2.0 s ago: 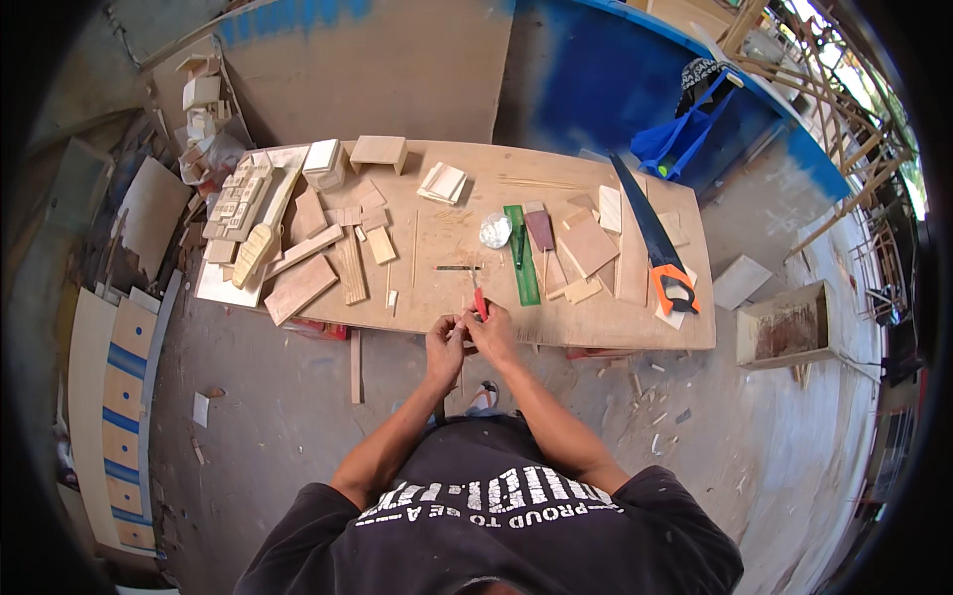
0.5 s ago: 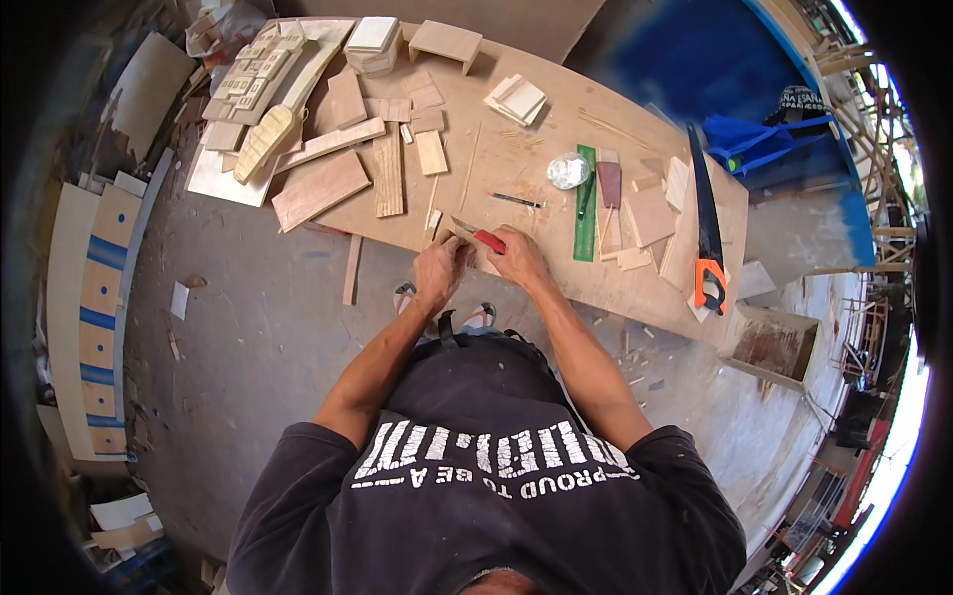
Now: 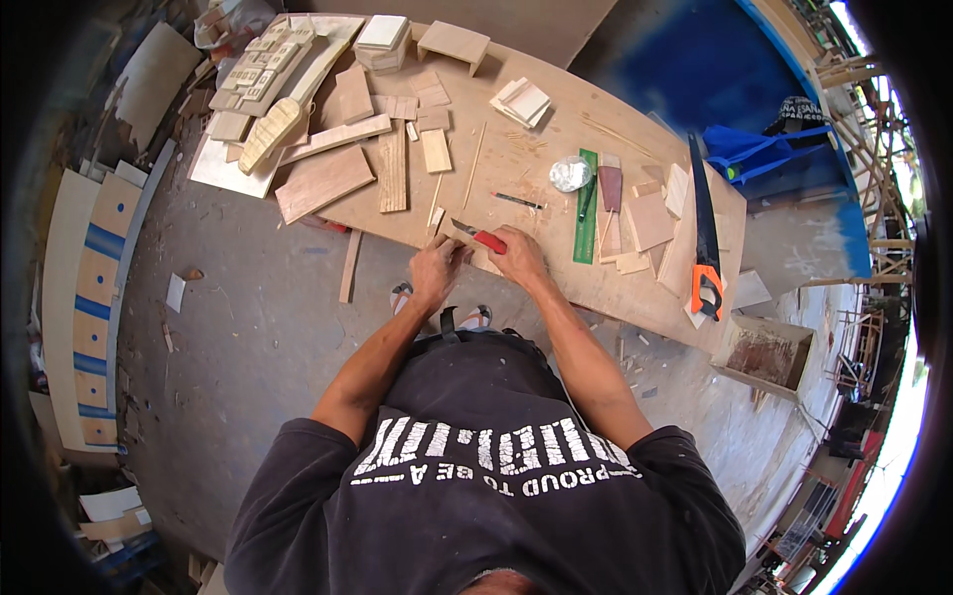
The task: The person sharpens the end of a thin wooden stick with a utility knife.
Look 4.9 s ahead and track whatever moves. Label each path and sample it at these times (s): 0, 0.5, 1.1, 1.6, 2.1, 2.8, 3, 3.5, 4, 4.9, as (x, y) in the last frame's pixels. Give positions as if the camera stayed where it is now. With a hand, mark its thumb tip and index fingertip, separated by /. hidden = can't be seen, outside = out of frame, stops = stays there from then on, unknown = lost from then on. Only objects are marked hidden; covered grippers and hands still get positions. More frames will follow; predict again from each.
small pale wooden block: (438, 217) (438, 217) (438, 217) (438, 217) (438, 217) (438, 217) (438, 217) (438, 217) (437, 217) (462, 249)
left hand: (466, 250)/(462, 246) (463, 270)/(476, 250) (462, 271)/(476, 249) (466, 268)/(477, 249) (468, 268)/(478, 249) (468, 268)/(475, 251) (468, 267)/(475, 251) (466, 266)/(475, 251) (436, 231)/(430, 227) (472, 249)/(467, 241)

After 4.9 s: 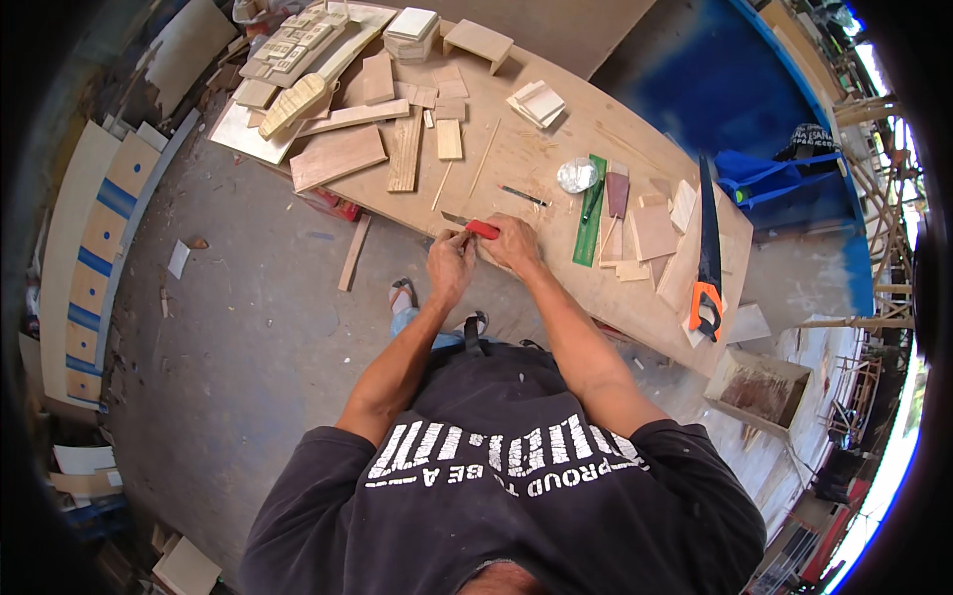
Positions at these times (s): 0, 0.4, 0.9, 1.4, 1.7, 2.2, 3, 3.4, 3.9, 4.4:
red utility knife: (478, 228) (474, 226) (477, 228) (509, 241) (477, 268) (474, 264) (477, 264) stops
small pale wooden block: (463, 237) (454, 233) (449, 214) stops
left hand: (473, 240)/(469, 231) (468, 235)/(463, 227) (474, 238)/(403, 208) (480, 236)/(403, 209) (478, 236)/(406, 210) stops
right hand: (481, 235)/(483, 229) (479, 235)/(479, 227) (482, 237)/(481, 230) (500, 249)/(496, 268) (477, 269)/(455, 287) (474, 266)/(457, 282) (474, 263)/(459, 284) (477, 259)/(462, 283) stops

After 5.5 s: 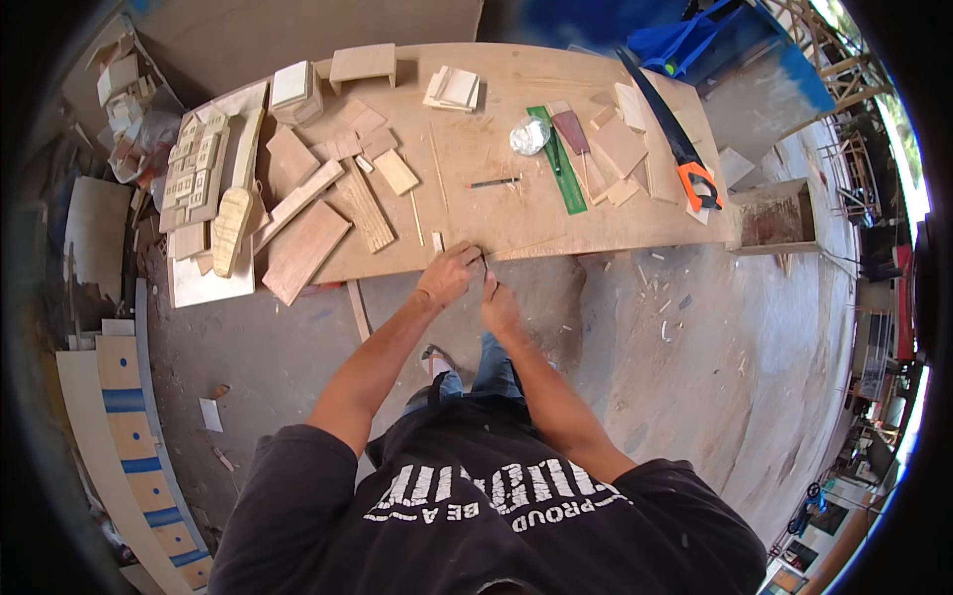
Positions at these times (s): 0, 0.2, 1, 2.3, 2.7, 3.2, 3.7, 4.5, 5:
red utility knife: (488, 272) (488, 268) (491, 279) (489, 266) (491, 271) (500, 275) (503, 274) (514, 236) (530, 221)
left hand: (471, 274)/(475, 268) (470, 275)/(477, 265) (472, 260)/(477, 259) (471, 260)/(475, 253) (472, 259)/(477, 251) (487, 265)/(494, 254) (484, 266)/(494, 252) (487, 247)/(488, 244) (493, 243)/(491, 235)
right hand: (487, 273)/(484, 292) (487, 275)/(487, 295) (491, 279)/(489, 305) (488, 267)/(488, 295) (491, 271)/(487, 290) (499, 274)/(496, 292) (501, 275)/(497, 300) (517, 248)/(519, 236) (520, 234)/(522, 233)

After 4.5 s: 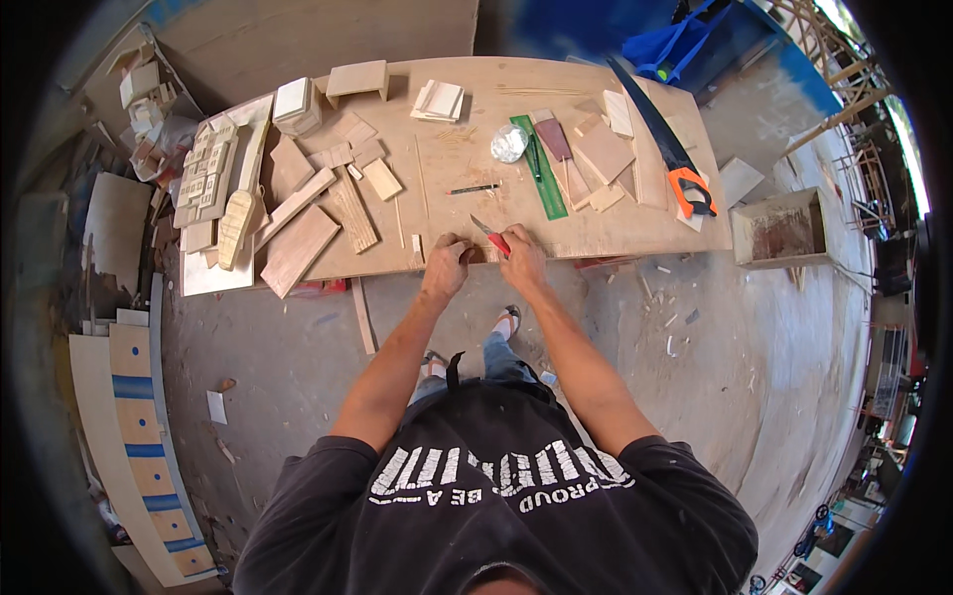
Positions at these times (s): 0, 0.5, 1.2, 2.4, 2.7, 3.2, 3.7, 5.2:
red utility knife: (496, 239) (510, 224) (506, 233) (525, 224) (555, 229) (450, 241) (446, 233) (463, 228)
long thin wooden stick: (506, 247) (508, 241) (495, 266) (517, 224) (555, 218) (528, 221) (528, 221) hidden
short thin wooden stick piece: hidden hidden (465, 279) (443, 217) (430, 178) (385, 258) (411, 263) (438, 232)
left hand: (469, 250)/(470, 247) (472, 245)/(469, 237) (464, 278)/(468, 275) (450, 213)/(454, 213) (434, 181)/(433, 179) (386, 256)/(386, 253) (411, 265)/(412, 263) (439, 230)/(444, 225)
right hand: (499, 251)/(501, 240) (499, 237)/(503, 236) (502, 258)/(505, 258) (512, 235)/(513, 233) (534, 237)/(536, 237) (453, 250)/(453, 242) (439, 248)/(442, 245) (445, 238)/(450, 229)

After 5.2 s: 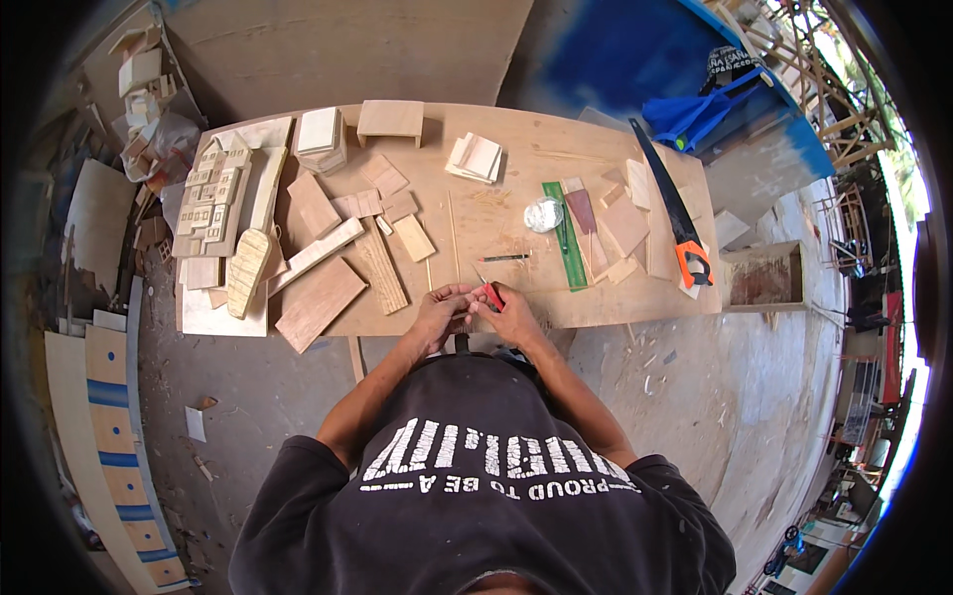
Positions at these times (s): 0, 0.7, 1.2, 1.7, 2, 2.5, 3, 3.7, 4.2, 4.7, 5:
red utility knife: (491, 295) (510, 226) (499, 226) (508, 226) (506, 227) (508, 229) (506, 229) (508, 225) (516, 223) (521, 283) (543, 312)
short thin wooden stick piece: (466, 296) hidden hidden hidden hidden hidden hidden hidden hidden (486, 298) (495, 305)
left hand: (468, 296)/(472, 289) (405, 317)/(407, 311) (409, 321)/(410, 316) (406, 321)/(407, 318) (402, 324)/(404, 321) (402, 325)/(404, 321) (403, 325)/(404, 322) (405, 325)/(404, 321) (417, 324)/(417, 323) (485, 288)/(488, 284) (487, 304)/(493, 300)
right hand: (474, 304)/(477, 294) (503, 237)/(510, 232) (493, 236)/(499, 224) (505, 237)/(510, 225) (504, 235)/(508, 227) (505, 238)/(508, 227) (503, 237)/(507, 227) (505, 233)/(510, 225) (506, 232)/(512, 235) (493, 285)/(490, 284) (518, 313)/(511, 314)

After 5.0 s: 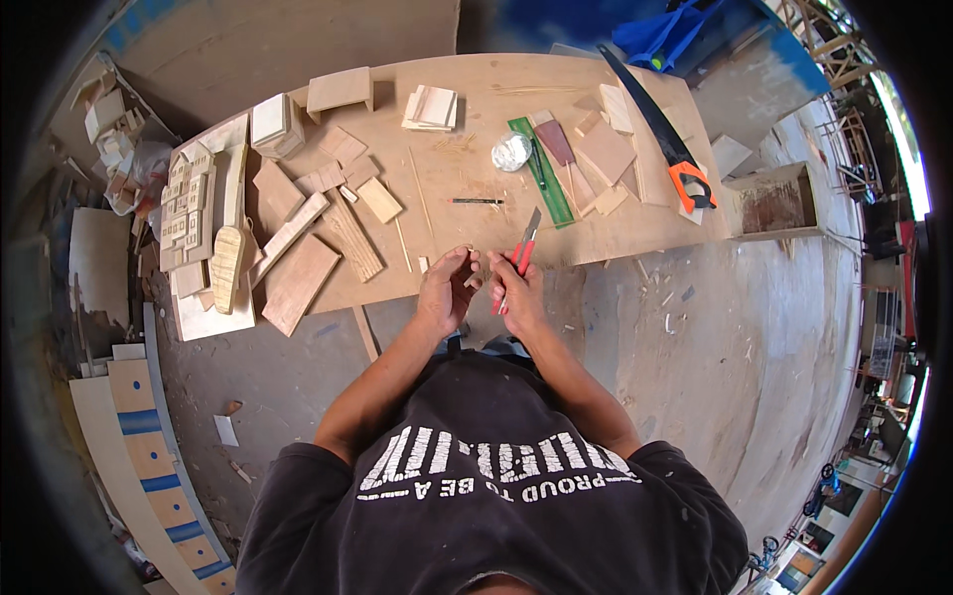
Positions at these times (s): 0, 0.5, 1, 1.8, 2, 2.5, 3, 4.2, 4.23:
red utility knife: (523, 253) (516, 287) (479, 288) (475, 288) (477, 289) (477, 294) (477, 293) (481, 286) (480, 284)
short thin wooden stick piece: (471, 253) (458, 281) (463, 270) stops
left hand: (461, 253)/(468, 248) (468, 278)/(470, 276) (458, 271)/(455, 269) (459, 270)/(456, 268) (461, 271)/(457, 268) (462, 271)/(458, 270) (460, 271)/(457, 269) stops
right hand: (496, 257)/(489, 260) (506, 290)/(500, 305) (482, 287)/(475, 306) (477, 286)/(471, 299) (480, 288)/(471, 306) (479, 291)/(467, 302) (474, 288)/(469, 303) (483, 286)/(476, 301) (482, 285)/(476, 301)

